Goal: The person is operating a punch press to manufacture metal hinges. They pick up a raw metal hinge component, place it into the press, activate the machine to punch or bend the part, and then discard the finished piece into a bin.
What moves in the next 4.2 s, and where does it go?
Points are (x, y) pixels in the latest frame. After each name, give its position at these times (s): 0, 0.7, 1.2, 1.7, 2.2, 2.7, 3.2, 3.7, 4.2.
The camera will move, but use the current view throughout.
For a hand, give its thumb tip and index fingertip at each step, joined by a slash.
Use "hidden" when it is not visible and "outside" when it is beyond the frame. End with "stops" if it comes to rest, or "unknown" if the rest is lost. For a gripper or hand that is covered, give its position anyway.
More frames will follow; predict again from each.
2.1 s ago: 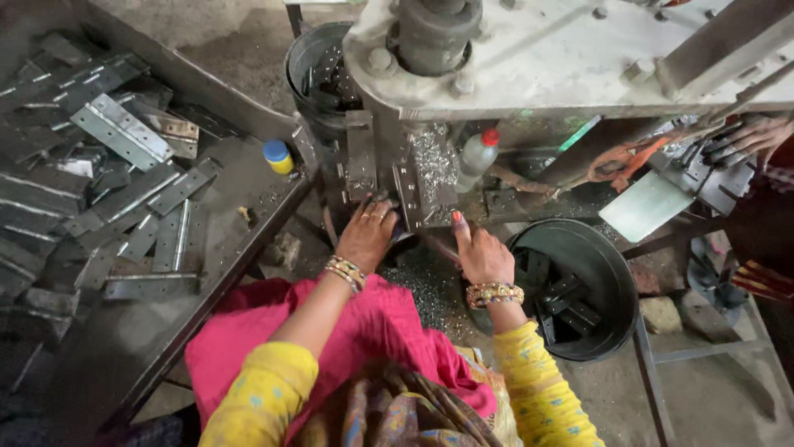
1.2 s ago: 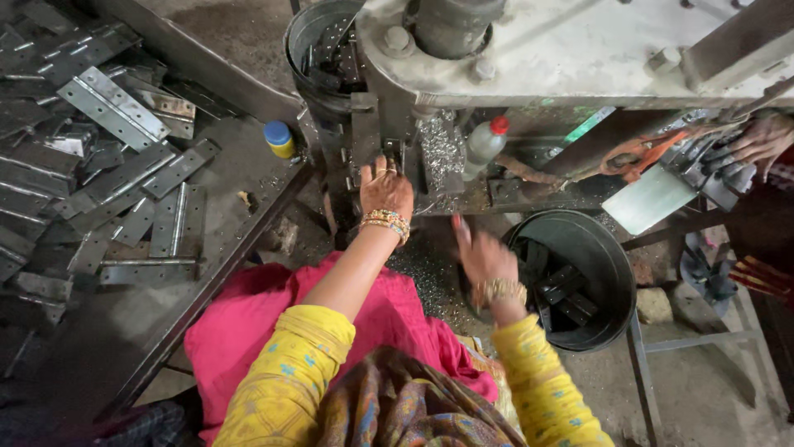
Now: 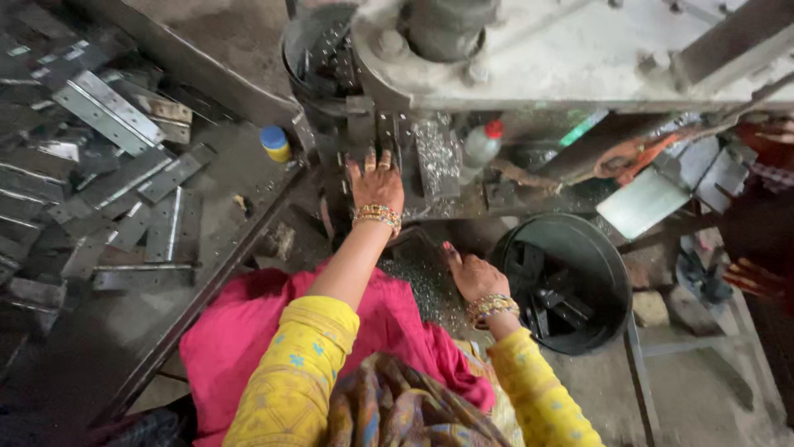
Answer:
press lever with red tip: (433, 246) (434, 247) (437, 234) (436, 243) (436, 239) (429, 246) (431, 245) (432, 257) (432, 224)
dark metal hinge: (172, 226) (172, 226) (172, 226) (165, 221) (166, 204) (329, 193) (396, 192) (394, 191) (392, 161)
dark metal hinge: hidden hidden hidden hidden hidden (333, 193) (417, 188) stops
left hand: (393, 176)/(393, 164) (389, 147)/(383, 136) (253, 189)/(254, 193) (209, 228)/(170, 211) (185, 210)/(173, 202) (306, 190)/(301, 169) (403, 218)/(392, 199) (402, 226)/(398, 211) (399, 185)/(394, 171)
right hand: (444, 246)/(465, 268) (448, 247)/(471, 262) (455, 254)/(476, 271) (457, 261)/(474, 272) (454, 256)/(471, 270) (452, 260)/(467, 276) (447, 255)/(465, 269) (449, 266)/(462, 271) (441, 215)/(463, 230)

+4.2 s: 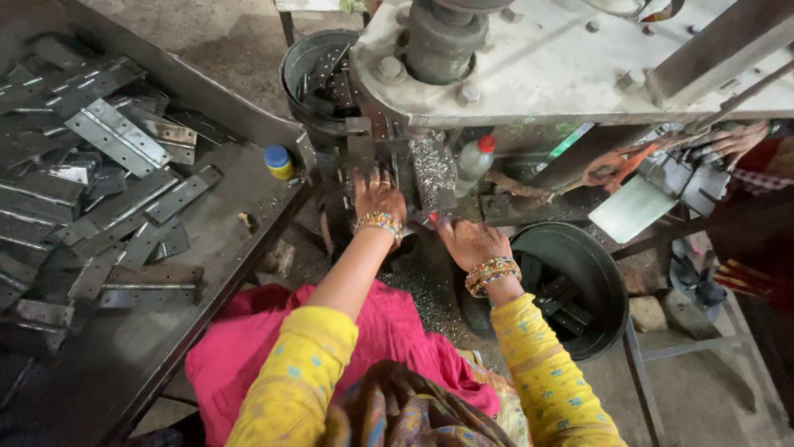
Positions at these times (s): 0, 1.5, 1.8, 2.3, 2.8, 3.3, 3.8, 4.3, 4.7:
press lever with red tip: (428, 230) (432, 241) (430, 260) (431, 259) (431, 253) (429, 233) (436, 245) (430, 237) (431, 247)
dark metal hinge: (391, 168) (391, 156) (392, 149) (393, 142) hidden hidden hidden hidden hidden
dark metal hinge: (412, 189) (412, 189) (412, 189) (412, 189) (414, 182) (396, 181) (393, 176) (393, 155) (391, 146)
left hand: (396, 194)/(391, 181) (396, 188)/(392, 175) (392, 184)/(391, 181) (385, 192)/(388, 170) (416, 200)/(417, 188) (404, 211)/(398, 208) (397, 203)/(393, 202) (396, 189)/(392, 190) (389, 171)/(385, 172)
right hand: (437, 220)/(458, 236) (450, 245)/(468, 263) (447, 269)/(457, 286) (449, 272)/(462, 288) (448, 249)/(464, 266) (442, 232)/(461, 245) (451, 253)/(469, 275) (448, 245)/(465, 266) (450, 258)/(455, 254)

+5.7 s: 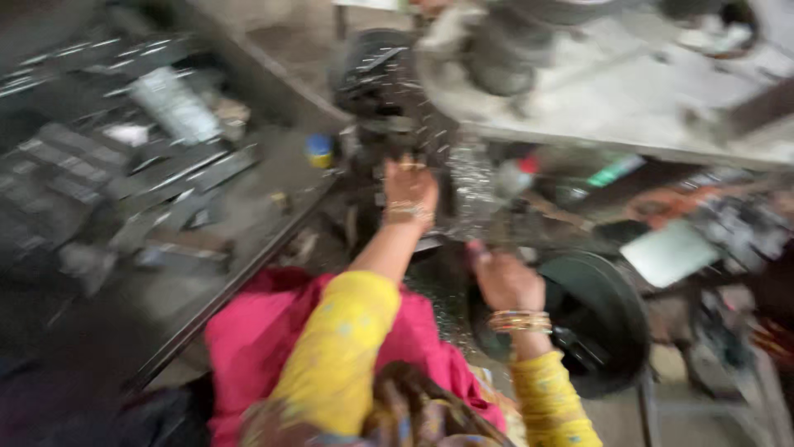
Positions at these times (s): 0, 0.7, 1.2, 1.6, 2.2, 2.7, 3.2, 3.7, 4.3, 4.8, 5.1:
press lever with red tip: (462, 248) (464, 241) (490, 254) (490, 254) (461, 242) (459, 263) (456, 265) (458, 251) (455, 255) (461, 266) (454, 253)
dark metal hinge: (226, 169) (235, 158) (353, 215) (422, 243) (425, 186) (427, 177) (420, 169) (421, 144) hidden hidden hidden
dark metal hinge: hidden hidden (347, 216) (425, 244) (440, 192) (440, 192) (440, 192) (440, 192) (440, 192) (437, 175) (417, 185)
left hand: (423, 181)/(420, 173) (244, 176)/(242, 175) (339, 234)/(331, 222) (395, 239)/(394, 223) (422, 215)/(417, 201) (424, 205)/(419, 192) (421, 196)/(417, 186) (420, 173)/(417, 160) (426, 240)/(415, 210) (443, 190)/(439, 191) (418, 217)/(413, 210)
right hand: (480, 255)/(496, 271) (486, 222)/(499, 238) (374, 269)/(395, 229) (436, 266)/(427, 241) (473, 255)/(480, 255) (465, 280)/(484, 279) (465, 275)/(484, 280) (470, 270)/(486, 272) (456, 266)/(481, 268) (463, 284)/(481, 286) (461, 265)/(480, 263)

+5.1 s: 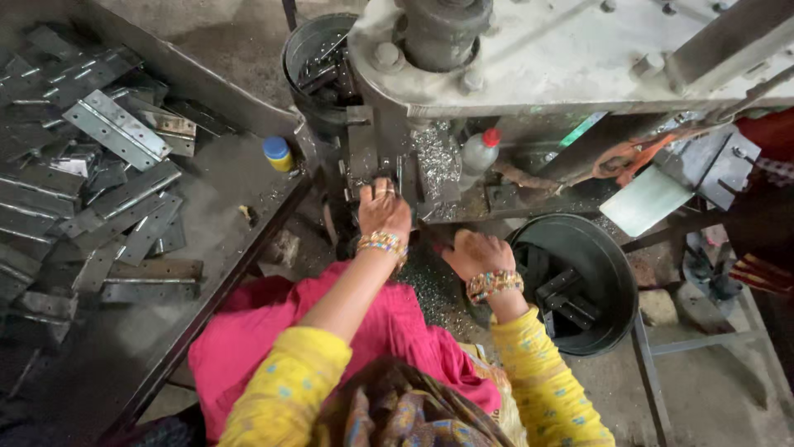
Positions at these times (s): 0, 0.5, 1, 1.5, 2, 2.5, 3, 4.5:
press lever with red tip: (437, 241) (436, 250) (436, 236) (441, 238) (435, 230) (436, 230) (464, 237) (441, 237)
dark metal hinge: (393, 176) (389, 169) (391, 145) (387, 125) (368, 108) hidden hidden hidden
dark metal hinge: (138, 194) (138, 194) (138, 194) (138, 194) (138, 194) (134, 189) (254, 197) (391, 175)
dark metal hinge: hidden hidden hidden hidden hidden hidden (271, 197) (413, 179)
left hand: (398, 208)/(392, 202) (392, 205)/(391, 197) (396, 178)/(392, 176) (388, 152)/(382, 151) (390, 161)/(386, 145) (173, 208)/(147, 187) (273, 216)/(262, 202) (398, 196)/(394, 188)
right hand: (445, 252)/(465, 248) (445, 267)/(466, 261) (446, 250)/(468, 254) (452, 255)/(470, 251) (446, 242)/(472, 240) (461, 225)/(477, 226) (389, 234)/(408, 214) (455, 253)/(475, 255)

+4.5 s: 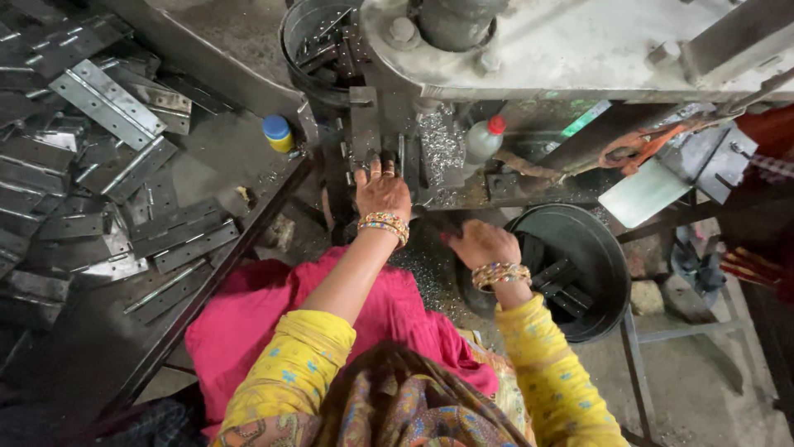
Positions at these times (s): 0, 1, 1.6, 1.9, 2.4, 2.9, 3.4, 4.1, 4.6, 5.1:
press lever with red tip: (440, 225) (441, 239) (443, 251) (443, 239) (438, 227) (438, 241) (440, 245) (440, 224) (442, 235) (435, 243)
dark metal hinge: (395, 159) (395, 140) (394, 129) (394, 118) hidden hidden hidden hidden hidden hidden
dark metal hinge: (416, 168) (416, 168) (416, 168) (416, 168) (416, 168) (404, 163) (397, 162) (392, 141) (394, 128) (388, 119)
left hand: (397, 183)/(393, 174) (403, 168)/(396, 160) (395, 160)/(394, 148) (392, 147)/(387, 138) (395, 208)/(394, 188) (406, 181)/(404, 171) (401, 183)/(399, 165) (404, 172)/(396, 159) (407, 164)/(398, 156) (398, 158)/(396, 150)
right hand: (453, 242)/(473, 245) (452, 246)/(472, 247) (443, 270)/(461, 270) (451, 252)/(470, 252) (446, 236)/(463, 240) (447, 263)/(463, 259) (448, 263)/(464, 263) (449, 238)/(472, 246) (450, 238)/(470, 246) (445, 263)/(458, 268)

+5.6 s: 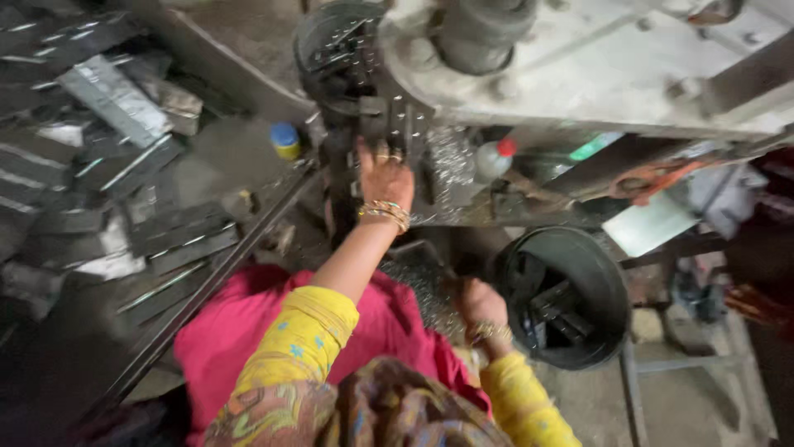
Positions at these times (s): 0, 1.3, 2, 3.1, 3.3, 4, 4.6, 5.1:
press lever with red tip: (442, 266) (436, 230) (440, 243) (435, 246) (436, 269) (431, 247) (429, 243) (433, 266)
dark metal hinge: hidden (229, 161) (400, 182) (398, 163) (392, 157) (393, 135) hidden hidden
dark metal hinge: hidden (230, 157) (424, 180) (424, 180) (424, 180) (424, 180) (424, 180) (417, 182)
left hand: (408, 165)/(406, 148) (226, 170)/(233, 157) (402, 210)/(398, 203) (401, 195)/(394, 187) (398, 187)/(395, 170) (396, 173)/(388, 168) (396, 210)/(393, 189) (424, 187)/(419, 182)
right hand: (447, 287)/(459, 286) (445, 236)/(467, 236) (445, 263)/(467, 256) (442, 263)/(463, 256) (443, 293)/(459, 294) (441, 271)/(464, 273) (439, 250)/(462, 257) (446, 287)/(460, 285)

